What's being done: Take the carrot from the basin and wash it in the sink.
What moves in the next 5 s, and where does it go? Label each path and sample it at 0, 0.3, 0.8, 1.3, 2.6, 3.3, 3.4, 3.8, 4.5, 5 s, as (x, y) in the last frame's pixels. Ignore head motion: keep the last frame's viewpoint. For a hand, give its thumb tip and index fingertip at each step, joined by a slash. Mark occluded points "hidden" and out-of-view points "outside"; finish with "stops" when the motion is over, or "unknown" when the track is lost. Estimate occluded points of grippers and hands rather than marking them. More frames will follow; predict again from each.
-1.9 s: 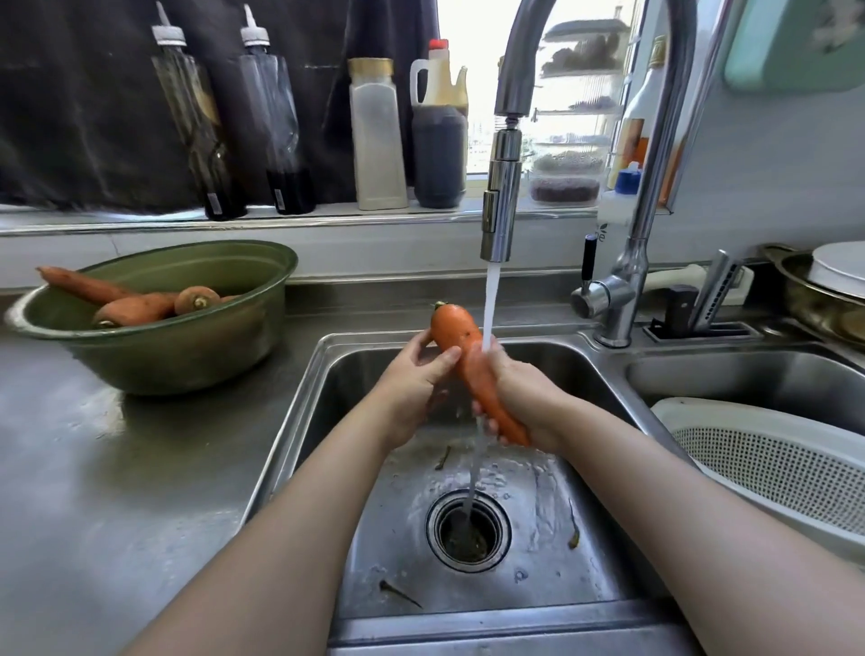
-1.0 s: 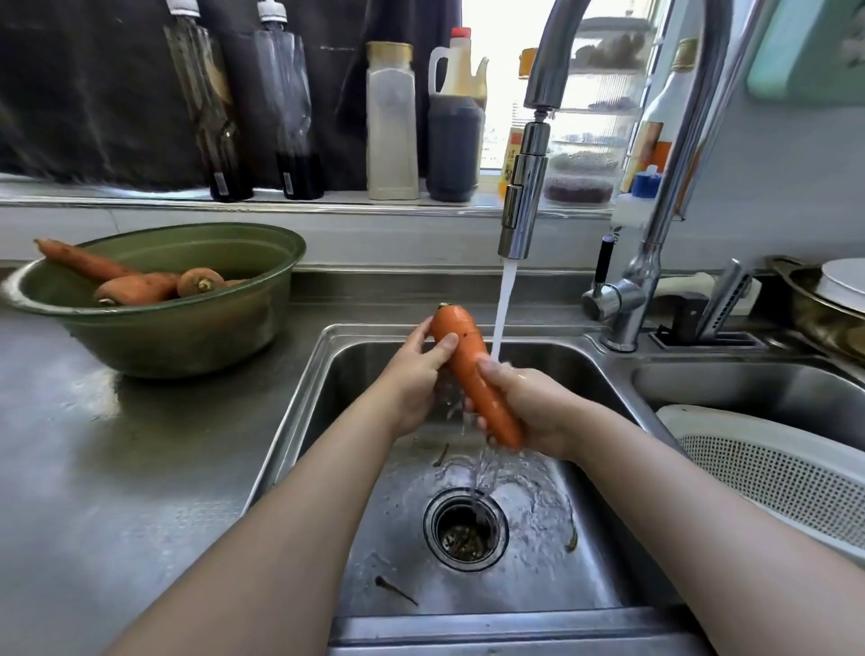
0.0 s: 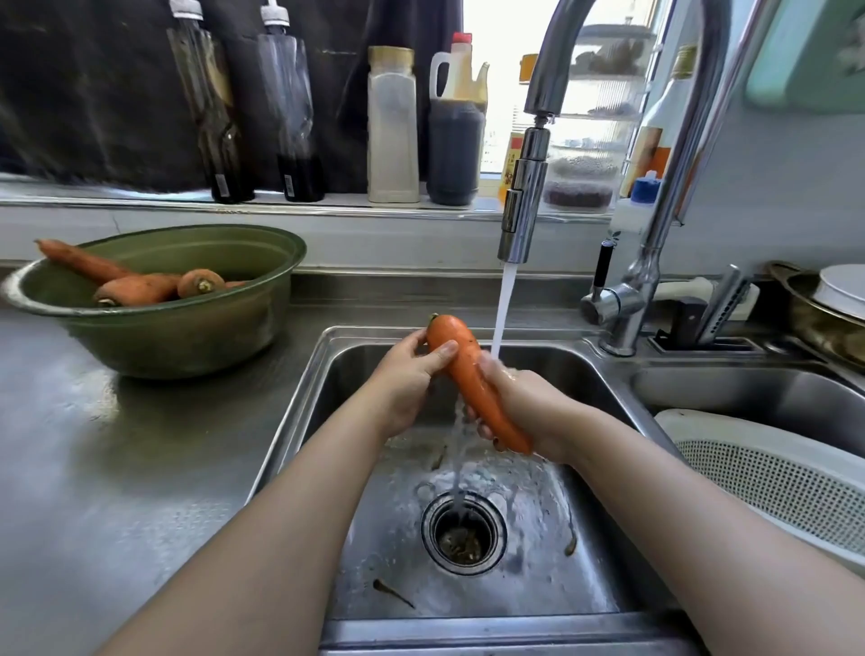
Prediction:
large orange carrot: (474, 380) (477, 388) (482, 392) (493, 425) (498, 418) (485, 425) (486, 423) (490, 421) (479, 417) (470, 396)
left hand: (456, 347)/(444, 332) (458, 343)/(454, 330) (462, 334)/(452, 334) (463, 342)/(473, 360) (465, 339)/(465, 342) (463, 340)/(456, 347) (467, 339)/(459, 339) (459, 344)/(455, 342) (461, 353)/(442, 335) (442, 346)/(419, 330)
right hand: (478, 358)/(463, 398) (473, 390)/(458, 396) (493, 361)/(471, 392) (468, 379)/(463, 402) (493, 349)/(468, 392) (461, 392)/(456, 400) (460, 407)/(460, 393) (472, 371)/(461, 393) (462, 389)/(453, 399) (467, 378)/(459, 412)

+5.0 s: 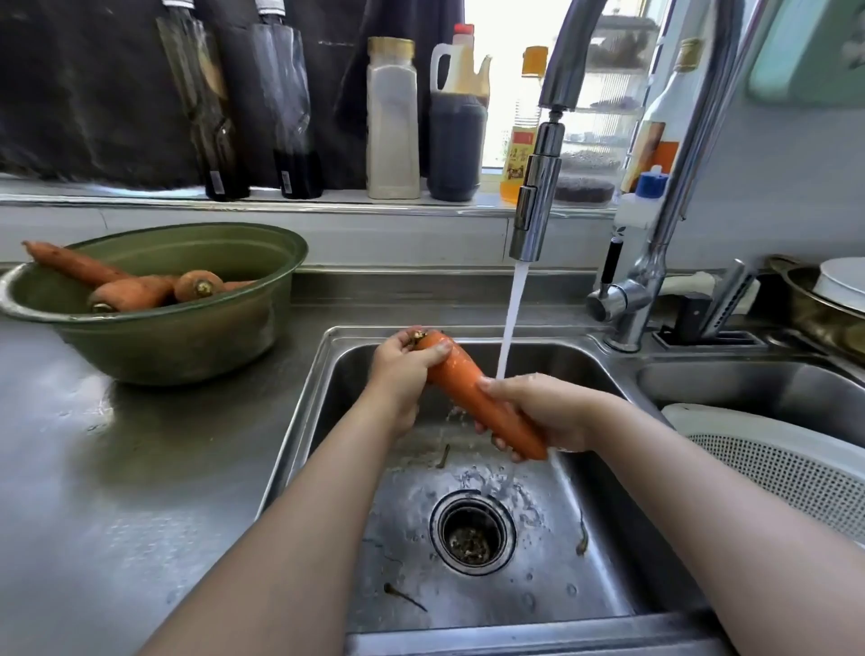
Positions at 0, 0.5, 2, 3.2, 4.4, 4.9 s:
large orange carrot: (478, 395) (467, 387) (521, 410) (521, 416) (467, 391) (457, 380)
left hand: (448, 345)/(424, 329) (441, 346)/(435, 348) (480, 339)/(495, 341) (488, 328)/(501, 337) (469, 350)/(452, 400) (482, 403)/(465, 374)
right hand: (476, 378)/(467, 412) (481, 392)/(497, 416) (512, 340)/(484, 410) (498, 344)/(472, 394) (496, 339)/(489, 361) (478, 349)/(476, 355)

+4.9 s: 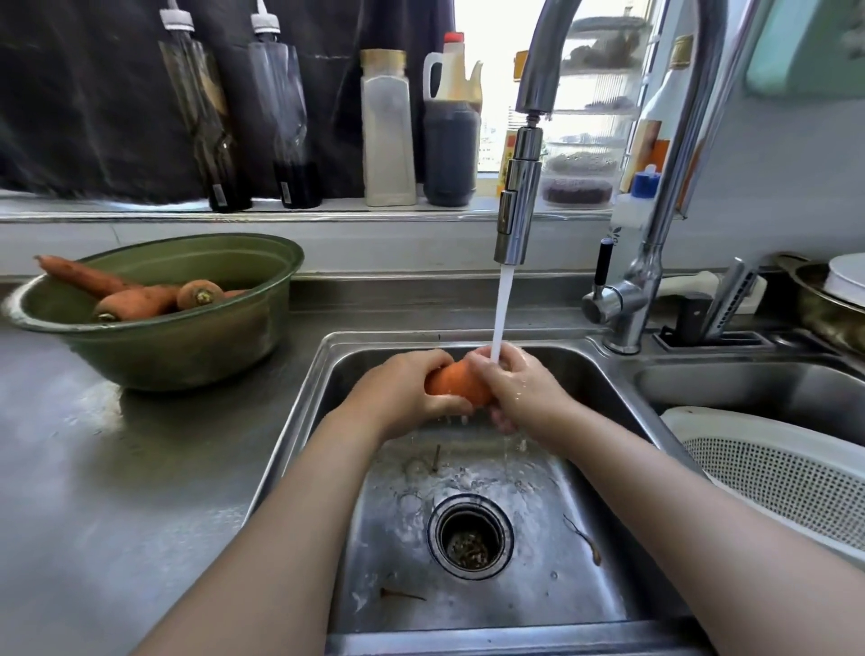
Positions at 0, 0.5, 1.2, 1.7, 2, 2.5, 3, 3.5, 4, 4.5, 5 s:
left hand: (474, 407)/(459, 378) (484, 403)/(479, 361) (476, 408)/(472, 359) (473, 411)/(470, 364) (481, 405)/(472, 362) (484, 412)/(474, 375) (478, 401)/(471, 379) (477, 391)/(467, 384) (480, 397)/(470, 377) (483, 395)/(473, 386) (470, 418)/(478, 385)
right hand: (470, 354)/(469, 360) (482, 343)/(479, 354) (475, 358)/(468, 358) (477, 384)/(464, 368) (475, 349)/(474, 359) (487, 345)/(472, 363) (475, 349)/(469, 369) (476, 355)/(469, 354) (481, 353)/(470, 352) (482, 352)/(475, 353) (492, 342)/(484, 355)

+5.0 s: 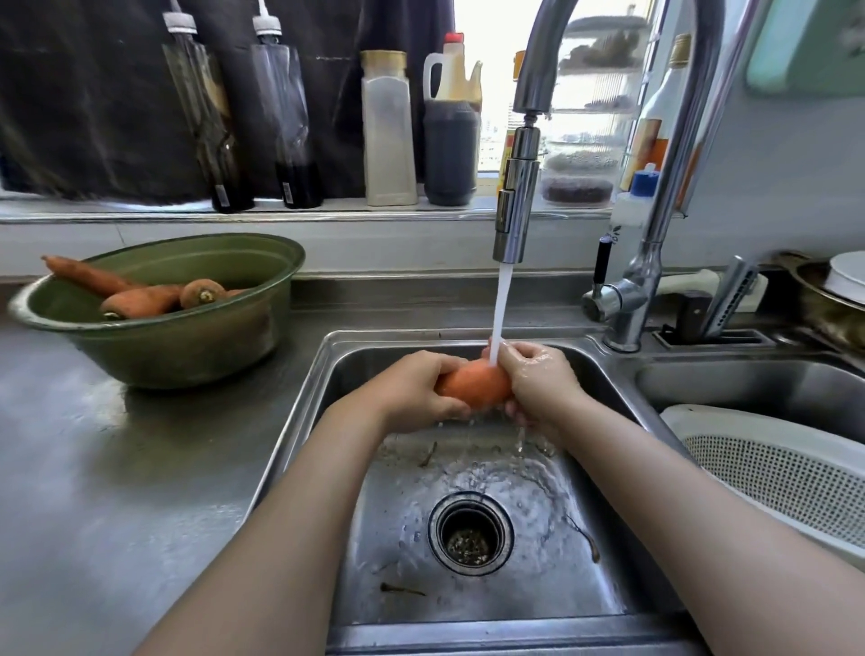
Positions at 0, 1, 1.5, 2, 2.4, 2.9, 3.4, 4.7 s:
large orange carrot: (458, 385) (453, 382) (444, 405) (455, 409) (462, 390) (469, 400) (481, 400) (477, 395)
left hand: (470, 415)/(477, 382) (469, 394)/(472, 383) (463, 359)/(465, 391) (468, 365)/(483, 409) (458, 362)/(476, 404) (473, 358)/(480, 413) (486, 364)/(484, 413) (480, 374)/(491, 412)
right hand: (491, 340)/(483, 353) (476, 340)/(474, 352) (467, 345)/(474, 349) (492, 332)/(492, 336) (500, 348)/(505, 324) (493, 342)/(493, 338) (536, 335)/(515, 346) (508, 323)/(494, 343)

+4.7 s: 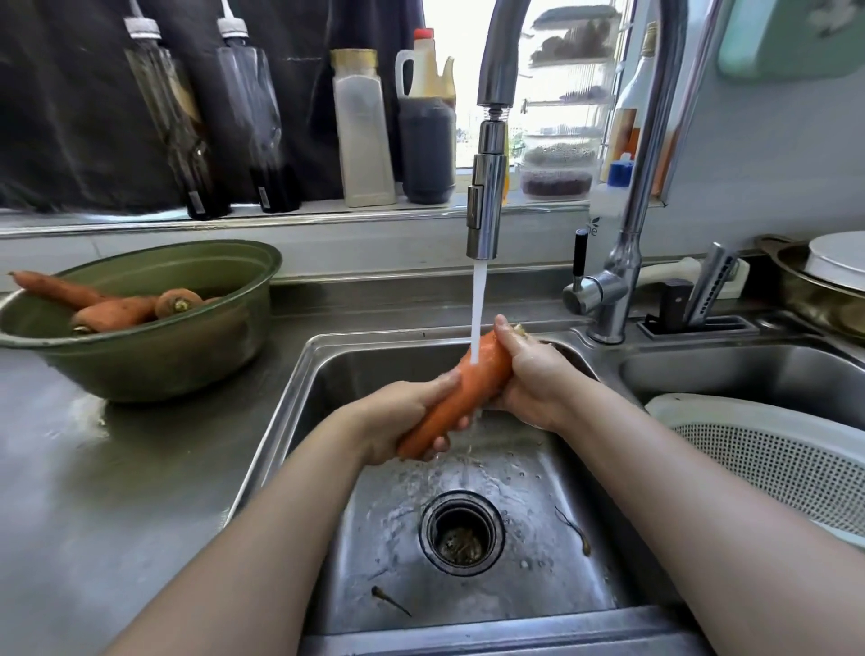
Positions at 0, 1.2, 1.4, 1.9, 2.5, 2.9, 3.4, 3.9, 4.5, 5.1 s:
large orange carrot: (461, 394) (458, 428) (453, 417) (446, 419) (432, 423) (466, 429) (454, 424) (451, 420) (452, 408) (464, 377)
left hand: (462, 372)/(475, 411) (475, 389)/(490, 391) (463, 346)/(483, 374) (470, 339)/(481, 386) (473, 336)/(474, 403) (489, 400)/(492, 396) (469, 360)/(485, 370) (470, 359)/(487, 356) (468, 362)/(486, 393) (454, 367)/(477, 389)
right hand: (490, 320)/(478, 341) (475, 332)/(456, 355) (480, 324)/(467, 337) (467, 333)/(460, 347) (457, 349)/(442, 360) (487, 328)/(467, 335) (484, 330)/(476, 334) (487, 327)/(478, 329) (492, 319)/(471, 337) (504, 314)/(490, 342)

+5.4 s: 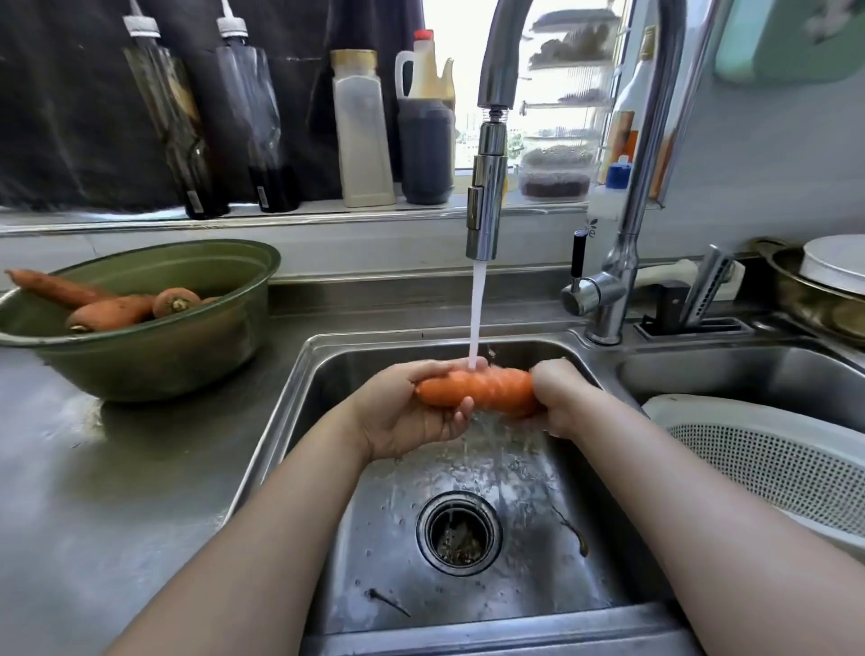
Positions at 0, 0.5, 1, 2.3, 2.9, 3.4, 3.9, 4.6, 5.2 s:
large orange carrot: (482, 391) (482, 406) (477, 419) (445, 381) (445, 365) (482, 371) (500, 433) (506, 430) (497, 417)
left hand: (458, 371)/(492, 369) (429, 319)/(461, 357) (420, 328)/(443, 327) (409, 327)/(403, 311) (400, 330)/(392, 326) (426, 323)/(424, 319) (464, 351)/(479, 364) (477, 356)/(483, 344) (465, 330)/(470, 328)
right hand: (524, 371)/(502, 386) (476, 344)/(465, 365) (446, 378)/(446, 412) (448, 368)/(434, 386) (465, 355)/(450, 369) (491, 364)/(476, 380) (483, 447)/(474, 435) (483, 416)/(461, 421) (465, 420)/(460, 414)

